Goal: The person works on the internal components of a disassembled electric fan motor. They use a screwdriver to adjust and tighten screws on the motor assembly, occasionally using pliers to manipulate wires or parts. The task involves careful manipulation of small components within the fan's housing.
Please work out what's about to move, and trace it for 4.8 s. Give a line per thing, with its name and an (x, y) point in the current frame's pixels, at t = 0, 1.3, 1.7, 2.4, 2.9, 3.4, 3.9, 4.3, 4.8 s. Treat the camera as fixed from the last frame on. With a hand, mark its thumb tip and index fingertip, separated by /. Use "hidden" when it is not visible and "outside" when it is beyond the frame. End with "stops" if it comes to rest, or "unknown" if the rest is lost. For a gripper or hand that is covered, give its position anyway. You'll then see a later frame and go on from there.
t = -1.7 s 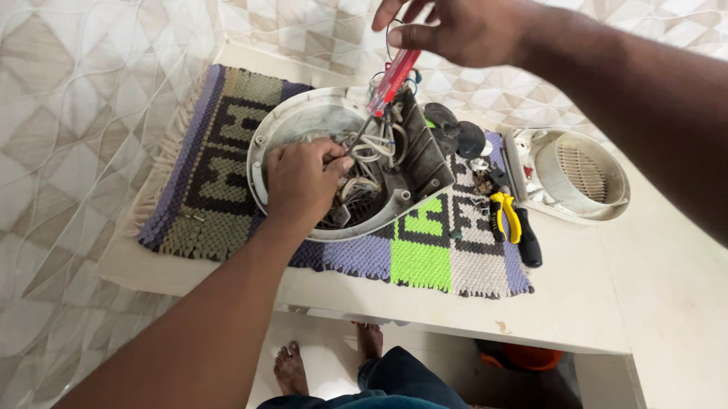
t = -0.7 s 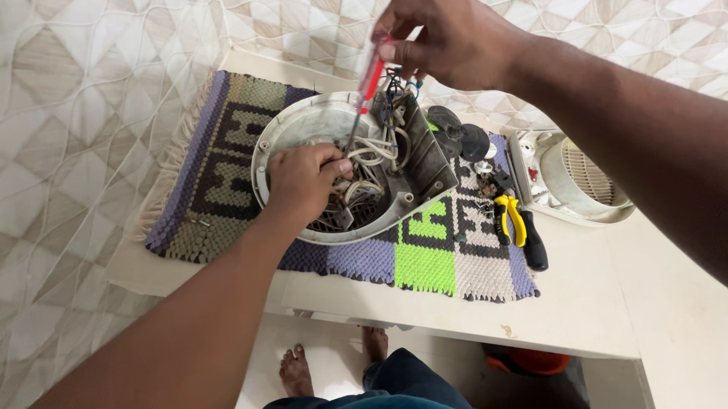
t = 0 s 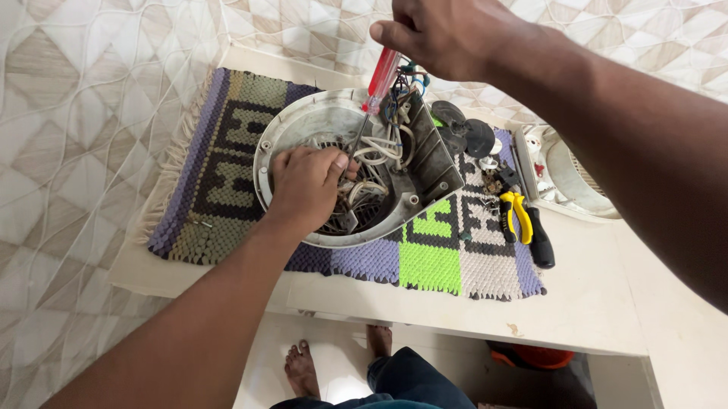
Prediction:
red-handled screwdriver: (374, 98) (386, 114) (381, 110) (380, 106) (385, 112) (393, 123) (384, 115) (387, 120) (378, 110)
left hand: (345, 158)/(352, 169) (344, 174)/(341, 172) (342, 169)/(342, 171) (357, 175)/(349, 171) (358, 179)/(349, 171) (363, 180)/(350, 177) (359, 179)/(348, 177) stops
right hand: (376, 35)/(408, 44) (387, 51)/(397, 51) (414, 60)/(397, 48) (396, 57)/(388, 48) (416, 55)/(403, 54) (410, 58)/(424, 84) (408, 68)/(398, 57) (395, 53)/(418, 83) (405, 59)/(387, 55)

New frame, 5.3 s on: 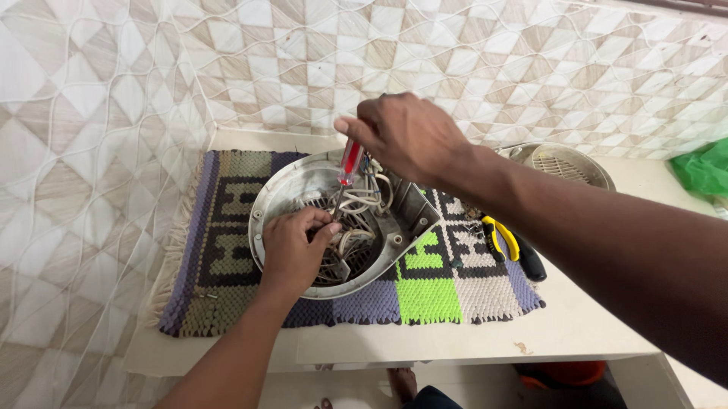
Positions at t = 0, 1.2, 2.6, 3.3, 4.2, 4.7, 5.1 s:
right hand: (344, 126)/(370, 136) (339, 124)/(369, 147) (337, 134)/(344, 132) (354, 125)/(396, 148) (341, 132)/(364, 134) (362, 134)/(354, 133) (342, 138)/(358, 134)

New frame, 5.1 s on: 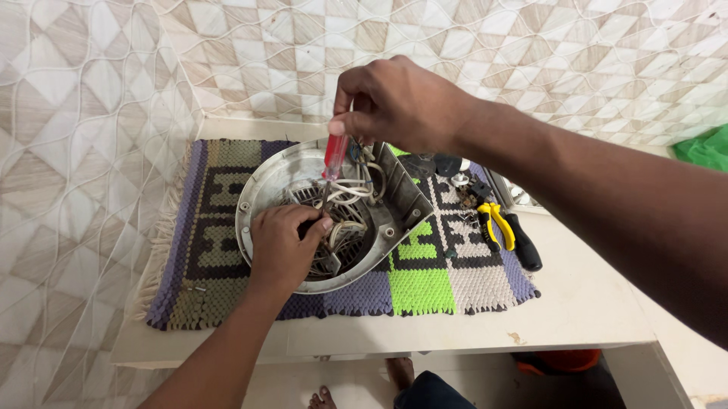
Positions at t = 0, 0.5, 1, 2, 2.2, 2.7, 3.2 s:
left hand: (330, 223)/(322, 221) (327, 223)/(320, 223) (328, 222)/(322, 220) (326, 252)/(321, 216) (329, 253)/(319, 218) (331, 259)/(318, 217) (333, 268)/(315, 217)
right hand: (328, 125)/(346, 120) (331, 128)/(318, 115) (325, 129)/(318, 120) (316, 137)/(306, 127) (314, 132)/(318, 129) (308, 130)/(310, 125) (336, 186)/(351, 173)

